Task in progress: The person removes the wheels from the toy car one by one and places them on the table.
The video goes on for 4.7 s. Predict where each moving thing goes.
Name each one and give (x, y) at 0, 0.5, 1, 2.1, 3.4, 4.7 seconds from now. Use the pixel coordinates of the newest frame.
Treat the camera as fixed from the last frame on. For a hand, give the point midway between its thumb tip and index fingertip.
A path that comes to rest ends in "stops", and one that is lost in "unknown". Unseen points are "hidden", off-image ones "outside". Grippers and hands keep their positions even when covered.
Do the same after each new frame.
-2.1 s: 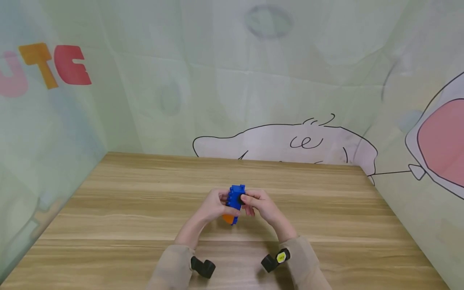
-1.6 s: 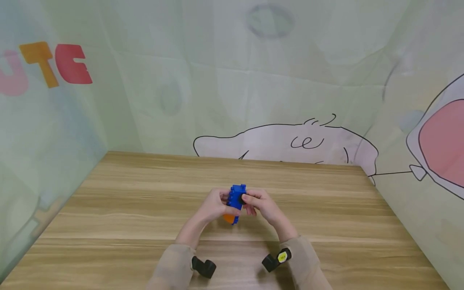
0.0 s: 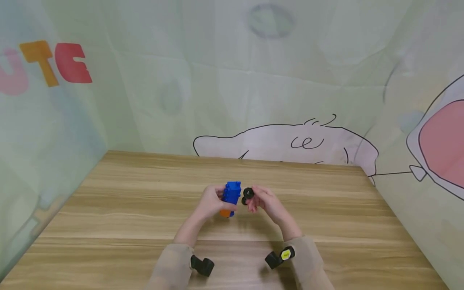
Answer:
black toy wheel: (249, 193) (251, 190) (265, 185) (275, 193) (273, 201) (272, 201)
left hand: (228, 199) (227, 197) (222, 192) (217, 197) (217, 198) (221, 202)
right hand: (241, 194) (244, 192) (258, 186) (266, 194) (265, 201) (264, 201)

